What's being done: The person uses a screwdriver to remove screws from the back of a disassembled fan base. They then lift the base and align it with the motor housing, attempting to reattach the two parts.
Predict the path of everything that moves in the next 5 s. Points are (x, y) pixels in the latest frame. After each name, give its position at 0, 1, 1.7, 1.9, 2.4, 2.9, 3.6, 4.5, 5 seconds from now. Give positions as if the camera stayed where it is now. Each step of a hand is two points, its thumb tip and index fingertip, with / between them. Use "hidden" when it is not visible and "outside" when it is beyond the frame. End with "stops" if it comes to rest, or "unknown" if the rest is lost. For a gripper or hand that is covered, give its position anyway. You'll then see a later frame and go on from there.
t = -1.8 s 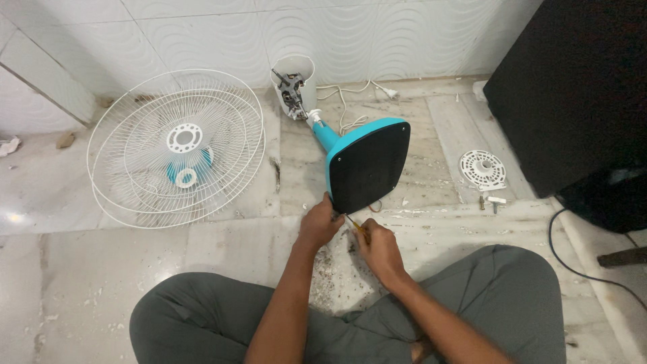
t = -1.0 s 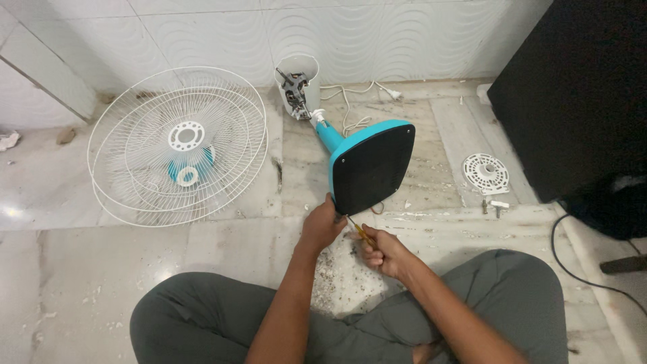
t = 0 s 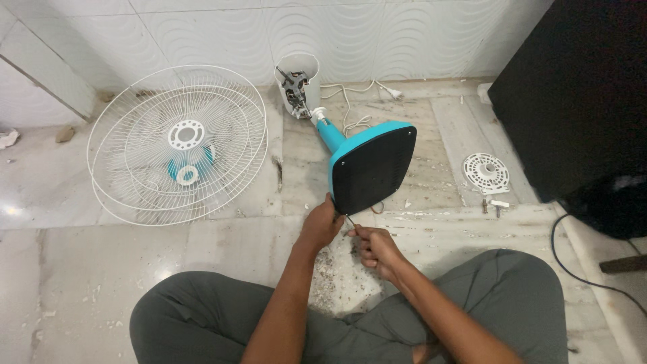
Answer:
yellow-handled screwdriver: (359, 230) (358, 226) (357, 225) (358, 225) (364, 228) (461, 200) (443, 194) (433, 207) (433, 207)
left hand: (342, 218)/(331, 195) (350, 199)/(337, 199) (349, 198)/(337, 196) (349, 198)/(336, 196) (351, 199)/(337, 199) (353, 193)/(334, 179) (378, 202)/(359, 185) (376, 205)/(362, 184) (341, 207)/(349, 180)
right hand: (360, 226)/(350, 236) (356, 226)/(357, 231) (355, 222)/(349, 235) (356, 224)/(350, 234) (361, 227)/(358, 240) (456, 210)/(462, 198) (441, 203)/(447, 196) (439, 196)/(440, 197) (402, 202)/(426, 174)

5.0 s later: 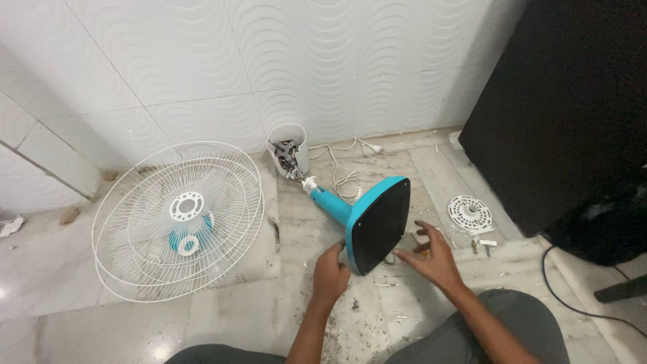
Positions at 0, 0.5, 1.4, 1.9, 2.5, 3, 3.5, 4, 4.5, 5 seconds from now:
turquoise fan base with stand: (369, 220) (369, 215) (372, 212) (384, 197) (388, 204) (383, 212) (389, 210) (397, 211) (402, 208) (403, 209)
fan motor in white housing: (288, 153) (288, 153) (295, 151) (290, 162) (281, 212) (252, 246) (257, 248) (255, 254) stops
left hand: (341, 263)/(346, 236) (297, 195)/(281, 178) (290, 137)/(286, 136) (302, 167)/(294, 164) (295, 209)/(286, 212) (265, 234)/(253, 241) (268, 245)/(256, 235) (319, 266)/(311, 258) (305, 246)/(310, 255) (317, 242)/(315, 241)
right hand: (398, 254)/(416, 225) (348, 268)/(389, 212) (342, 251)/(384, 202) (380, 228)/(406, 183) (391, 222)/(407, 204) (387, 230)/(402, 213) (393, 225)/(409, 211) (406, 221)/(419, 210) (412, 219)/(427, 205) (411, 217)/(428, 204)

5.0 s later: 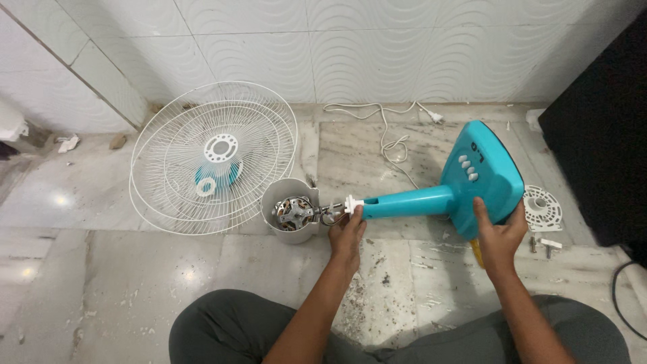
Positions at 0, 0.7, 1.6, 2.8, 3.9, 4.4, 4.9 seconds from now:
turquoise fan base with stand: (467, 188) (455, 183) (452, 179) (446, 183) (445, 181) (441, 186) (430, 185)
fan motor in white housing: (291, 211) (292, 214) (290, 214) (286, 215) (276, 217) stops
left hand: (359, 209)/(356, 207) (356, 208)/(348, 206) (327, 211)/(334, 207) (326, 208)/(328, 210) (318, 209)/(323, 210) (315, 207)/(328, 211) (321, 208)/(330, 210)
right hand: (476, 200)/(500, 187) (466, 197)/(485, 185) (465, 197)/(482, 184) (457, 201)/(470, 191) (456, 200)/(473, 188) (452, 202)/(465, 191) (441, 207)/(460, 191)

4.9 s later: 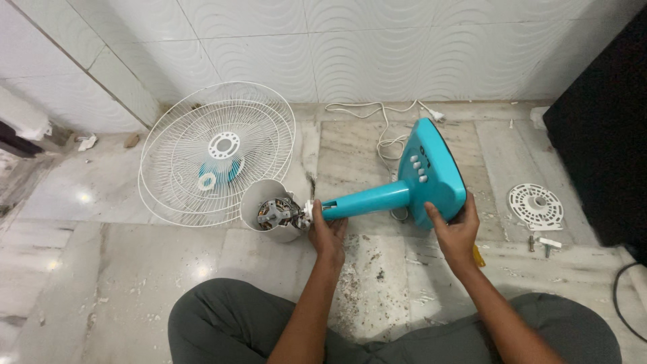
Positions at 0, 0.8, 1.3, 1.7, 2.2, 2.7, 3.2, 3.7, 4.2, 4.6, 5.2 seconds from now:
turquoise fan base with stand: (419, 182) (422, 204) (432, 199) (438, 196) (442, 199) (443, 196) (444, 195) (443, 194) (438, 193) stops
fan motor in white housing: (271, 211) (274, 209) (274, 211) (276, 210) (280, 207) (281, 207) (283, 207) (283, 206) (276, 209) stops
white wing-knob screw: (550, 244) (550, 244) (550, 244) (550, 244) (550, 244) (545, 232) (585, 188) (364, 154) (364, 145) (367, 142) (363, 139)
left hand: (315, 204)/(326, 206) (321, 196)/(326, 190) (325, 197)/(336, 190) (328, 197)/(340, 191) (332, 197)/(343, 193) (333, 199)/(343, 195) (332, 201)/(342, 197) (328, 193)/(341, 196) (326, 197)/(338, 197) (328, 198)/(339, 202) (330, 199)/(342, 197)
right hand: (428, 204)/(448, 188) (431, 257)/(454, 212) (449, 269)/(461, 247) (490, 248)/(495, 230) (483, 245)/(482, 231) (543, 242)/(548, 225) (585, 195)/(596, 189) (375, 167)/(383, 162) (381, 168)/(387, 165) stops

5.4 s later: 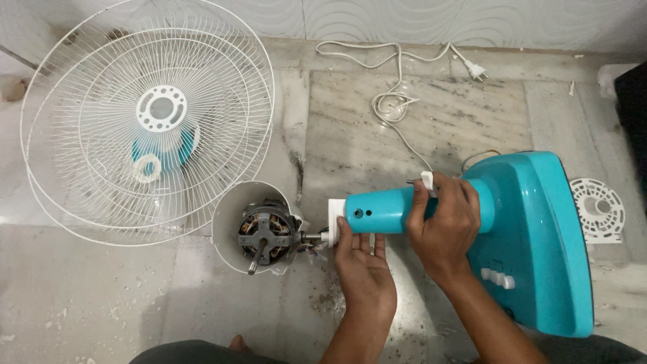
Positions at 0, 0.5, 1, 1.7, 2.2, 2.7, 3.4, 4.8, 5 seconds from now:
fan motor in white housing: (258, 230) (258, 235) (260, 233) (262, 225) (256, 248) (258, 242) stops
white wing-knob screw: (427, 181) (405, 189) (361, 214) (370, 219) (369, 225) (366, 227) (364, 224) stops
left hand: (337, 222)/(352, 210) (336, 224)/(351, 214) (337, 224)/(350, 210) (345, 224)/(354, 219) (368, 250)/(355, 214) (362, 234)/(359, 202) (361, 233)/(352, 191) (360, 233)/(346, 184) (359, 233)/(345, 185)
right hand: (418, 183)/(427, 179) (399, 193)/(406, 180) (367, 222)/(361, 200) (367, 232)/(367, 189) (377, 226)/(376, 207) (377, 233)/(377, 211) (375, 248)/(385, 196) (390, 240)/(397, 196) (393, 233)/(396, 197)

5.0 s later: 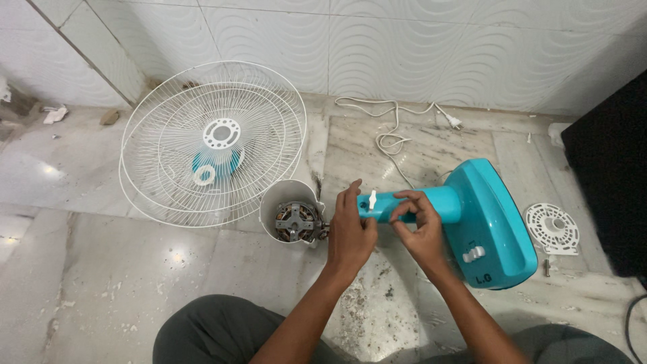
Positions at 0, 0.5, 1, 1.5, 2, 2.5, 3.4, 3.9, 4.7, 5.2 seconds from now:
left hand: (367, 217)/(358, 181) (377, 224)/(367, 176) (361, 219)/(350, 180) (368, 221)/(356, 177) (368, 222)/(358, 184) (367, 221)/(357, 180) (364, 218)/(359, 190) stops
right hand: (393, 223)/(394, 194) (388, 225)/(389, 189) (389, 221)/(392, 191) (388, 225)/(389, 192) (380, 231)/(390, 181) (383, 229)/(389, 184) (380, 230)/(384, 188) (376, 233)/(386, 184) (375, 235)/(384, 183) (379, 232)/(382, 188)

